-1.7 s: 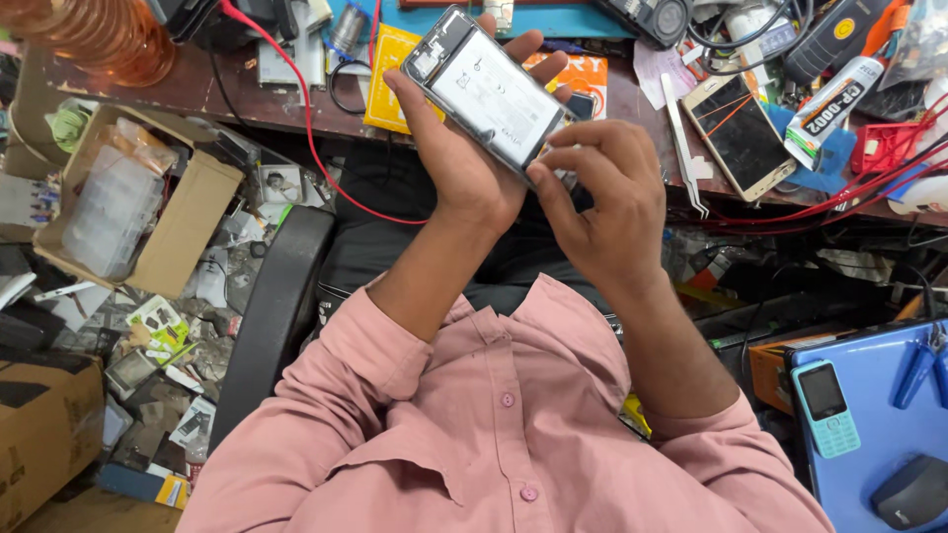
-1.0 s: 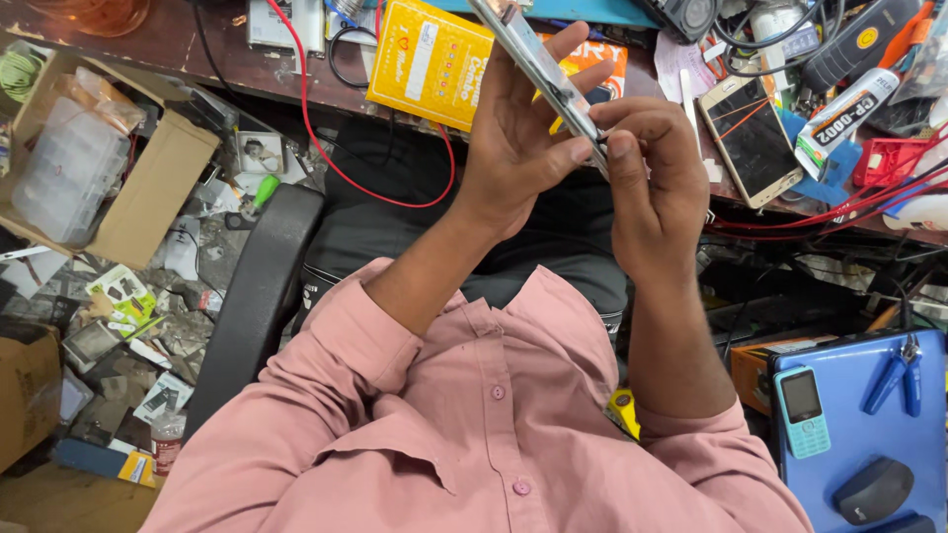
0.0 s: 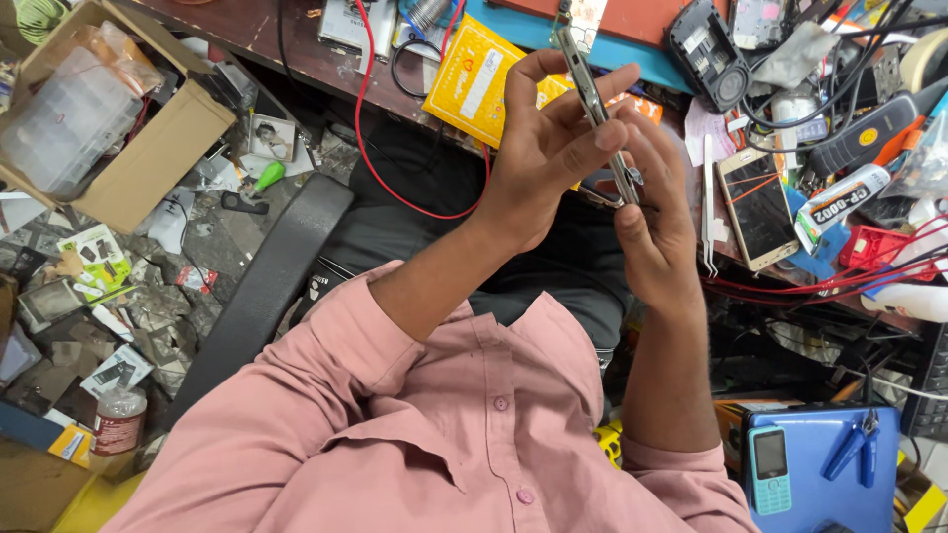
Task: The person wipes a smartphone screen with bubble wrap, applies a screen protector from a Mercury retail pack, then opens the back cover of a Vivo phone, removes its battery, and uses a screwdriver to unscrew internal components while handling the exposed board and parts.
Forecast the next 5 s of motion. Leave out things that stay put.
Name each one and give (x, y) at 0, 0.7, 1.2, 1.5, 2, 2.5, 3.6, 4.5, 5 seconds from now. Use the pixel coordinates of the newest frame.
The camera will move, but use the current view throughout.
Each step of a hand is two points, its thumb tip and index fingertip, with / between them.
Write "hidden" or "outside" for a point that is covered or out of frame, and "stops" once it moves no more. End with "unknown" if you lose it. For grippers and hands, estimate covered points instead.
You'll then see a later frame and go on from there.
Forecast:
opened Vivo phone with exposed battery: (597, 116) (622, 127) (629, 145) (631, 167) (620, 177) (638, 184) (761, 177) (503, 367) (498, 292)
gray phone back cover: hidden (602, 111) (603, 107) (604, 122) (584, 120) (605, 145) (499, 229) (409, 394) (516, 271)
left hand: (611, 140)/(574, 65) (634, 170)/(591, 73) (642, 188)/(617, 83) (645, 186)/(640, 105) (601, 142)/(624, 101) (613, 142)/(624, 113) (441, 99)/(502, 169) (448, 351)/(497, 303) (486, 233)/(512, 239)
right hand: (628, 211)/(630, 128) (633, 204)/(638, 123) (666, 227)/(663, 120) (651, 228)/(657, 138) (636, 204)/(662, 125) (601, 220)/(673, 124) (796, 172)/(810, 119) (483, 364)/(447, 333) (494, 295)/(475, 260)

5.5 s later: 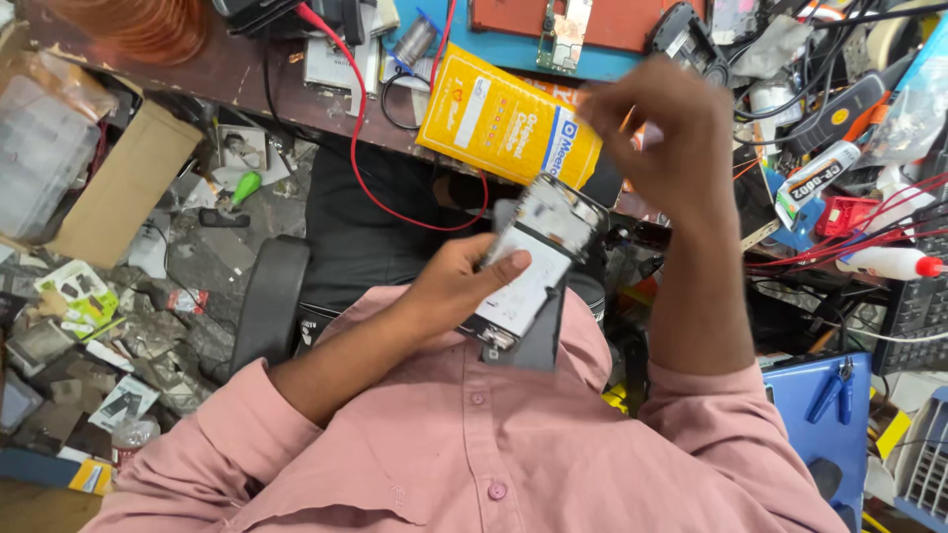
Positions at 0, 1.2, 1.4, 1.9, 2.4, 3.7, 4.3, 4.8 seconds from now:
opened Vivo phone with exposed battery: (532, 264) (470, 184) (469, 179) (466, 170) (454, 209) (450, 217) (456, 229) (489, 259)
gray phone back cover: (536, 329) (504, 252) (505, 250) (503, 235) (499, 252) (483, 271) (483, 279) (493, 299)
green phone circuit board: (564, 34) (556, 116) (555, 92) (582, 94) (577, 120) (583, 123) (518, 156) (521, 214)
left hand: (521, 256)/(532, 263) (473, 205)/(466, 163) (472, 201)/(464, 156) (468, 191)/(463, 150) (451, 165)/(470, 169) (479, 198)/(472, 180) (492, 219)/(474, 186) (524, 261)/(492, 231)
right hand: (573, 130)/(579, 115) (513, 165)/(568, 65) (533, 130)/(565, 46) (578, 99)/(590, 69) (578, 120)/(570, 109) (583, 138)/(612, 83) (544, 161)/(551, 133) (550, 222)/(560, 198)

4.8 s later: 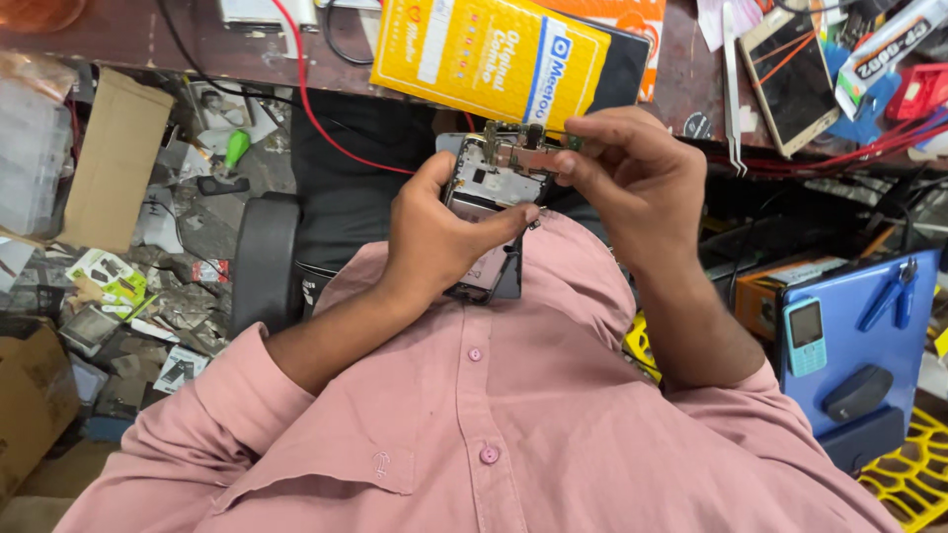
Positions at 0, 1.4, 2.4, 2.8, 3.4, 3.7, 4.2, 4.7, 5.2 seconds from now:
opened Vivo phone with exposed battery: (490, 215) (489, 209) (487, 197) (486, 200) (499, 199) (501, 204) (501, 206) (505, 200) (510, 194)
gray phone back cover: (501, 259) (481, 237) (488, 235) (493, 239) (505, 242) (507, 247) (503, 255) (472, 133) (471, 128)
green phone circuit board: (524, 151) (503, 170) (497, 157) (494, 157) (515, 156) (516, 162) (521, 165) (528, 155) (529, 148)
left hand: (530, 212)/(491, 181) (528, 204)/(481, 182) (527, 192)/(475, 176) (525, 190)/(481, 170) (492, 161)/(478, 177) (497, 163)/(469, 191) (482, 159)/(472, 193) (486, 154)/(484, 181) (504, 180)/(494, 159)
right hand: (557, 163)/(567, 133) (540, 185)/(549, 167) (541, 167)/(547, 146) (532, 162)/(543, 139) (539, 163)/(551, 116) (543, 171)/(545, 136) (545, 176)/(546, 138) (547, 174)/(550, 132) (554, 159)/(552, 125)

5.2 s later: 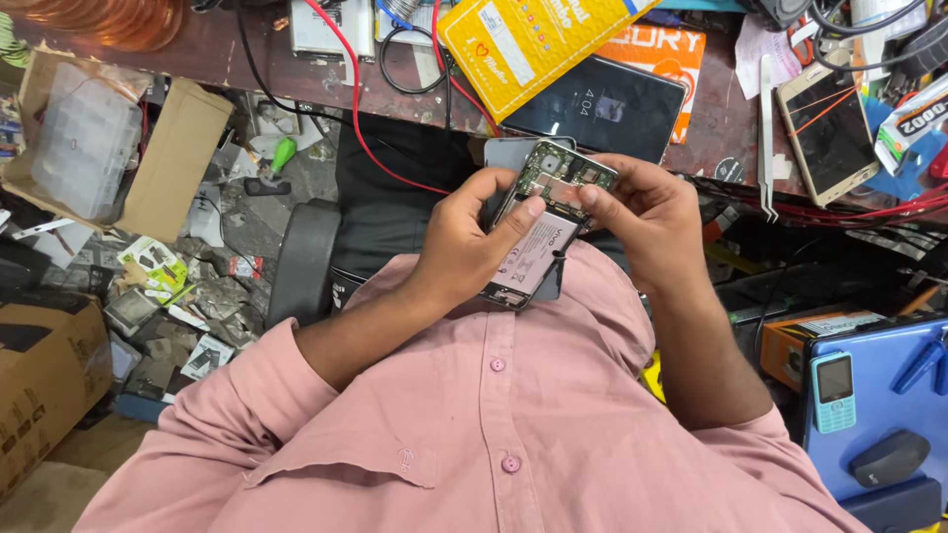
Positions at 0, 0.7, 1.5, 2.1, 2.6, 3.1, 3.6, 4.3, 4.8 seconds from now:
opened Vivo phone with exposed battery: (542, 222) (595, 211) (557, 238) (558, 236) (556, 249) (674, 192) (674, 92) (714, 77) (714, 77)
gray phone back cover: (512, 160) (537, 190) (518, 195) hidden hidden hidden outside outside outside
green phone circuit board: (564, 181) (653, 162) (579, 189) (580, 193) (580, 205) (741, 137) (686, 43) (679, 18) outside
yellow Meetoo package: (536, 37) (536, 37) (536, 37) (536, 37) (536, 37) (536, 37) outside (497, 19) (305, 62)
left hand: (538, 209)/(530, 188) (524, 209)/(550, 165) (567, 255)/(512, 135) (560, 250)/(532, 141) outside outside (627, 69)/outside (495, 106)/outside (361, 143)/(234, 8)
right hand: (587, 192)/(587, 161) (680, 179)/(669, 145) (602, 196)/(603, 158) (595, 212)/(580, 196) (600, 220)/(583, 213) (748, 152)/(743, 129) (700, 41)/outside outside outside

